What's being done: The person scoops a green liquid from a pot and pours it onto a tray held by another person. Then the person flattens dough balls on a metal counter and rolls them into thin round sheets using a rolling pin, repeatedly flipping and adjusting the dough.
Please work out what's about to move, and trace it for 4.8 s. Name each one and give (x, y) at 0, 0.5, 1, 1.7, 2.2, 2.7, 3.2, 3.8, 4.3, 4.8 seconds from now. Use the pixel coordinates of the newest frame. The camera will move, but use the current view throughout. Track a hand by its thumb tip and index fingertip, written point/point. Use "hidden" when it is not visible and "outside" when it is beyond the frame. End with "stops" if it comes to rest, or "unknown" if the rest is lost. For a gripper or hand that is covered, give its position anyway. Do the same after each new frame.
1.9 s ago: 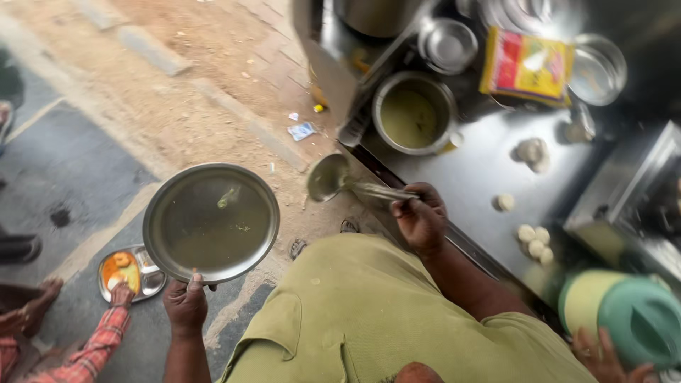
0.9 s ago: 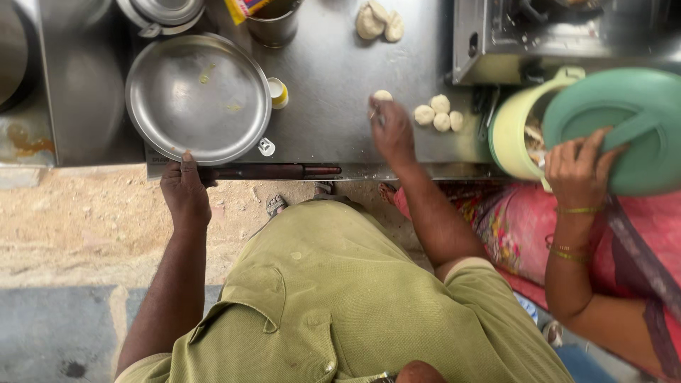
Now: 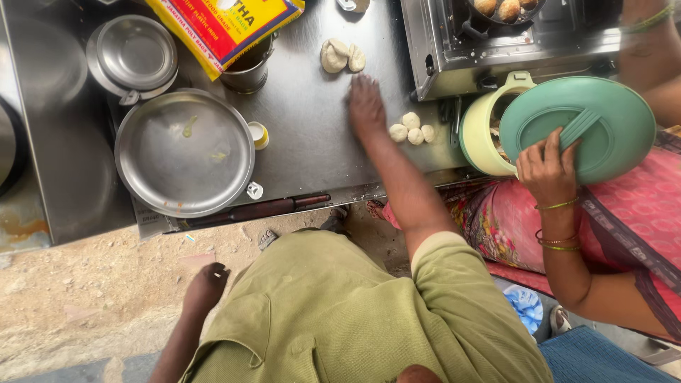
dough ball: (357, 106) (351, 85) (362, 86) (360, 89) (358, 93) (351, 87) (355, 92) (361, 39) (354, 47) (354, 47)
dough ball: (398, 132) (398, 132) (398, 132) (398, 132) (398, 132) (398, 132) (398, 132) (397, 133) (397, 133) (386, 70)
left hand: (232, 267)/(225, 265) (243, 260)/(236, 253) (247, 271)/(237, 263) (250, 265)/(241, 255) (253, 278)/(243, 268) (254, 272)/(246, 263) (251, 271)/(241, 262) (256, 278)/(247, 270) (255, 269)/(247, 259) (253, 266)/(245, 256)
right hand: (360, 87)/(354, 61) (334, 100)/(352, 74) (375, 60)/(388, 44) (336, 121)/(354, 82) (361, 79)/(369, 65) (322, 118)/(348, 76) (355, 84)/(353, 65) (364, 49)/(364, 39) (398, 134)/(397, 127) (380, 73)/(377, 56)

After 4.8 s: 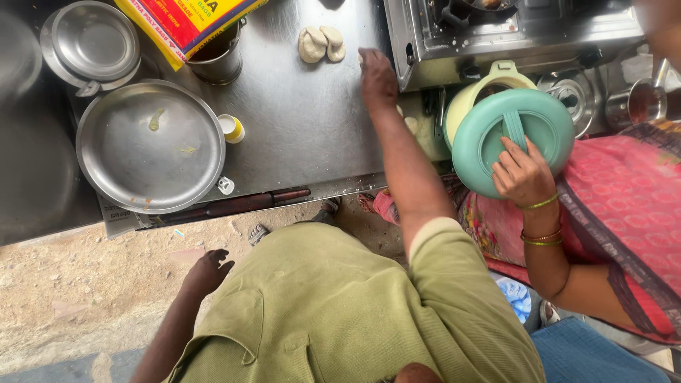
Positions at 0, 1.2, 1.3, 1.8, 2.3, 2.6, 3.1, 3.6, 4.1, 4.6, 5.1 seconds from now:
dough ball: (365, 61) (342, 100) (342, 100) (341, 98) (347, 92) (343, 89) (331, 74) (334, 70) (316, 129) stops
bunch of three small dough balls: (399, 119) (399, 119) (399, 119) (399, 119) (399, 119) (399, 119) (399, 119) (399, 119) (399, 119) (396, 118) (354, 56)
left hand: (237, 259)/(230, 249) (242, 267)/(234, 257) (238, 262)/(230, 253) (243, 262)/(234, 251) (240, 267)/(232, 258) (238, 261)/(229, 252) (242, 263)/(234, 256) (237, 249)/(233, 244) (225, 236)/(224, 228) (231, 234)/(231, 228) (222, 232)/(220, 225)
right hand: (361, 64)/(357, 46) (357, 77)/(366, 60) (347, 92)/(357, 65) (313, 134)/(339, 90) (353, 84)/(365, 64) (342, 84)/(352, 81) (317, 93)/(332, 56) (314, 94)/(330, 58) (328, 119)/(332, 103) (384, 118)/(400, 104) (341, 56)/(355, 35)

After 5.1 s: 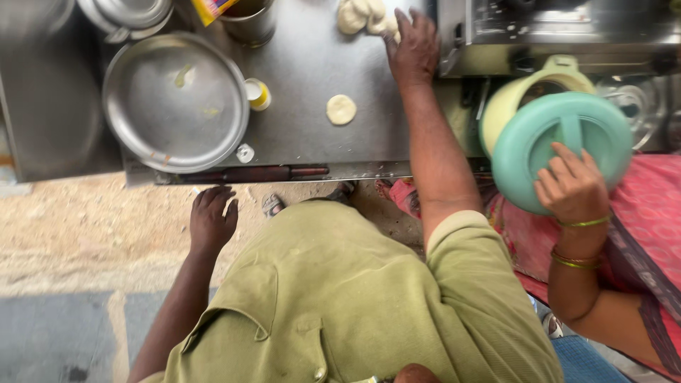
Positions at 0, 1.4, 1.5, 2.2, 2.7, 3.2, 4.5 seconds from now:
bunch of three small dough balls: (394, 32) (413, 33) stops
dark wooden rolling pin: (257, 173) (257, 173) (257, 173) (258, 169) (274, 178) (276, 186) (347, 188)
left hand: (234, 202)/(233, 194) (227, 183)/(210, 158) (230, 184)/(212, 159) (227, 178)/(213, 155) (220, 182)/(217, 177) (291, 222)/(311, 208) (266, 211)/(253, 184)
right hand: (380, 30)/(398, 8) (321, 181)/(325, 164) (317, 182)/(318, 162) (316, 182)/(316, 163) (313, 184)/(309, 162) (330, 190)/(331, 187) (391, 184)/(390, 182)

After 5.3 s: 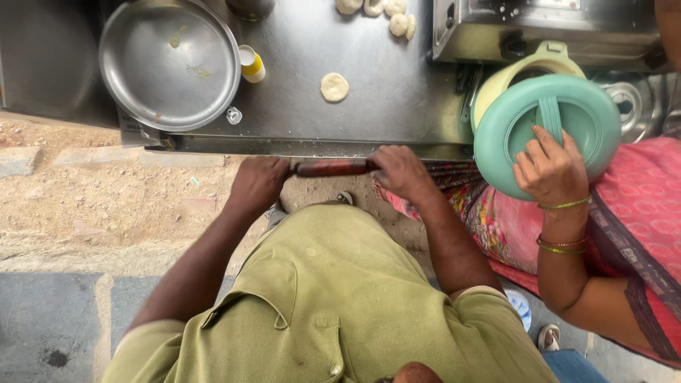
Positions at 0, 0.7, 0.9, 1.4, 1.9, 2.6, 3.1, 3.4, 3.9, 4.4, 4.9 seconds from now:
dough ball: (334, 87) (334, 87) (334, 87) (343, 87) (360, 101) (360, 101) (360, 101) (360, 101) (360, 101) (356, 107) (359, 108)
dark wooden rolling pin: (332, 168) (317, 182) (314, 183) (308, 185) (318, 192) (354, 104) (352, 103) (352, 104) (347, 126) (332, 175) (337, 174)
left hand: (288, 171)/(280, 174) (274, 192)/(272, 192) (272, 197)/(270, 196) (259, 192)/(261, 189) (268, 182)/(272, 177) (329, 112)/(310, 76) (334, 119)/(307, 73) (335, 113)/(307, 70) (302, 123)/(308, 112) (287, 167)/(289, 158) (293, 165)/(296, 156)
right hand: (372, 174)/(371, 164) (300, 91)/(294, 57) (269, 86)/(260, 39) (344, 95)/(348, 72) (375, 126)/(379, 119) (383, 120)/(400, 96) (371, 132)/(402, 94) (374, 129)/(404, 92) (381, 127)/(383, 104) (352, 100)/(360, 85) (374, 109)/(374, 109)

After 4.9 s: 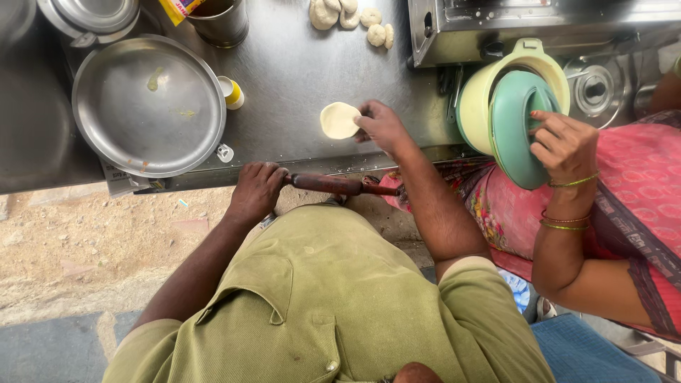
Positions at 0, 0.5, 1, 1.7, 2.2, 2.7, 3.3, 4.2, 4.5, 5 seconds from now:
dark wooden rolling pin: (327, 184) (335, 115) (333, 116) (333, 129) (331, 167) (318, 186) (328, 172) (334, 107) (333, 137) (332, 148)
left hand: (282, 182)/(284, 173) (291, 117)/(290, 112) (319, 133)/(286, 87) (315, 146)/(288, 108) (286, 171)/(290, 159) (277, 191)/(276, 181) (285, 174)/(286, 164) (325, 123)/(292, 77) (317, 167)/(292, 119) (306, 167)/(291, 136)
right hand: (354, 118)/(354, 117) (363, 128)/(372, 111) (352, 139)/(373, 99) (354, 159)/(377, 121) (340, 111)/(330, 96) (332, 119)/(332, 112) (381, 128)/(385, 122) (355, 130)/(379, 93) (356, 174)/(378, 133) (362, 190)/(379, 151)

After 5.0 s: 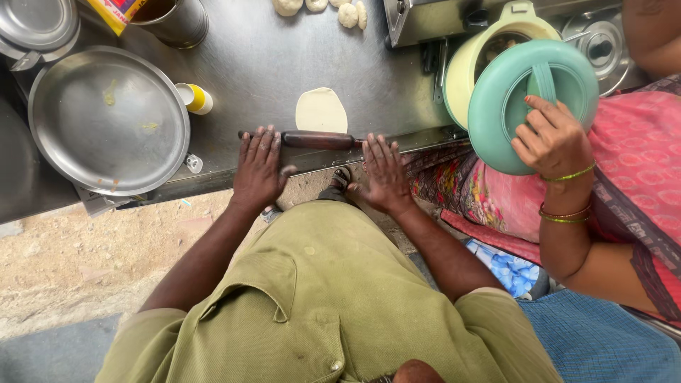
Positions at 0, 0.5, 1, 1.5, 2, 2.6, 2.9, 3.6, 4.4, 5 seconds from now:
dark wooden rolling pin: (317, 140) (313, 171) (305, 186) (313, 182) (308, 109) (303, 96) (312, 137) (313, 111) (315, 150) (298, 183)
left hand: (292, 164)/(274, 131) (269, 181)/(272, 163) (263, 198)/(264, 181) (269, 190)/(273, 173) (265, 124)/(266, 108) (294, 112)/(252, 71) (304, 176)/(268, 132) (300, 128)/(262, 84) (266, 161)/(276, 142) (254, 198)/(259, 181)
right hand: (352, 182)/(368, 140) (317, 89)/(309, 86) (308, 103)/(313, 97) (343, 105)/(342, 103) (347, 109)/(346, 95) (332, 115)/(345, 67) (345, 172)/(358, 124) (339, 129)/(358, 81) (345, 124)/(341, 105) (303, 93)/(304, 90)

